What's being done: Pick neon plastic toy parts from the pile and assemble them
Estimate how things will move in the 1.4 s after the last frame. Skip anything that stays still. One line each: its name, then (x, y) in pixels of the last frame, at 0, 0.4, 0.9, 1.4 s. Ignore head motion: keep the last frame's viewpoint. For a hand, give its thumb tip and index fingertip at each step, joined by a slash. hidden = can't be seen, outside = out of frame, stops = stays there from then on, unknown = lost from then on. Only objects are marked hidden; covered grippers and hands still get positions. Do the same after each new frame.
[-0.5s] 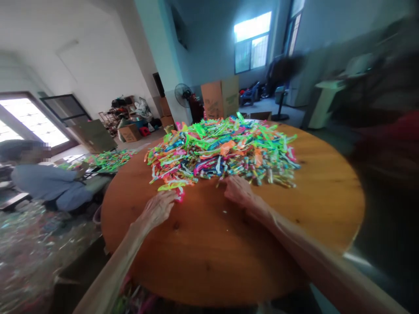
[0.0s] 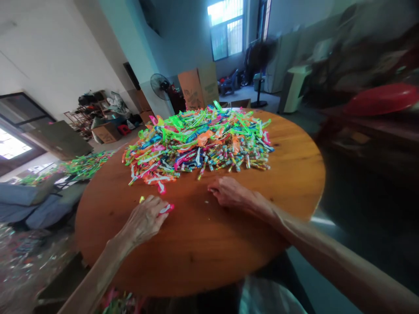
yellow-green plastic toy: (143, 201) (143, 206) (144, 213) (137, 209)
left hand: (165, 211)/(170, 207) (168, 203)/(166, 203) (149, 211)/(151, 208) (170, 204)/(167, 204)

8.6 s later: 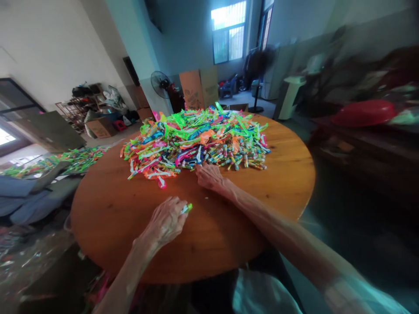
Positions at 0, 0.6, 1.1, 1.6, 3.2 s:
yellow-green plastic toy: (186, 208) (171, 210) (194, 197) (195, 199) hidden
left hand: (184, 212)/(186, 209) (183, 210)/(187, 213) (191, 200)/(193, 204) (193, 200)/(194, 204) (135, 226)/(138, 214)
right hand: (199, 175)/(199, 174) (205, 190)/(202, 187) (202, 194)/(198, 198) (201, 196)/(197, 197) (206, 184)/(198, 177)

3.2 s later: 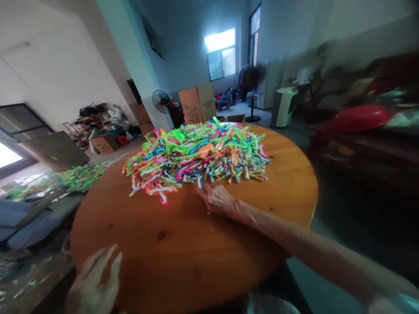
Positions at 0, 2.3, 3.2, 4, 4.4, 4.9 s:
blue plastic toy: hidden (195, 215) (206, 203) (208, 213) (165, 223) hidden
small patterned tube: hidden hidden (215, 200) (216, 211) (175, 193) hidden
left hand: (136, 249)/(139, 236) (200, 208)/(199, 207) (205, 206)/(207, 208) (206, 211)/(203, 221) (174, 203)/(172, 214) unknown

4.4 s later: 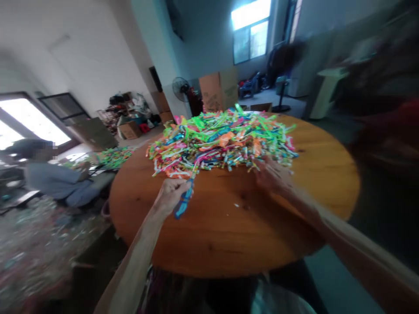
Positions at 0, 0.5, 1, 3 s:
right hand: (256, 170)/(252, 167) (252, 176)/(248, 172) (249, 175)/(247, 176) (233, 196)/(229, 194)

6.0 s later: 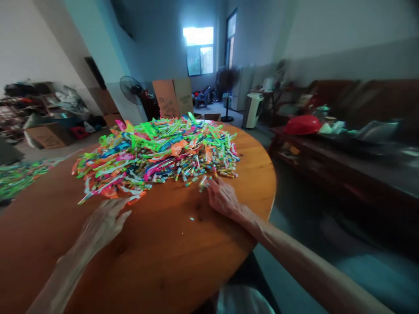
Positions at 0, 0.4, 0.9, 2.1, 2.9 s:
orange and white plastic toy: (133, 199) (132, 213) (136, 221) (172, 210) (156, 218)
small patterned tube: hidden (203, 182) (196, 195) (178, 209) (182, 215)
right hand: (211, 189)/(207, 186) (197, 196)/(200, 194) (202, 208)/(196, 206) (187, 215)/(185, 217) (187, 220)/(186, 225)

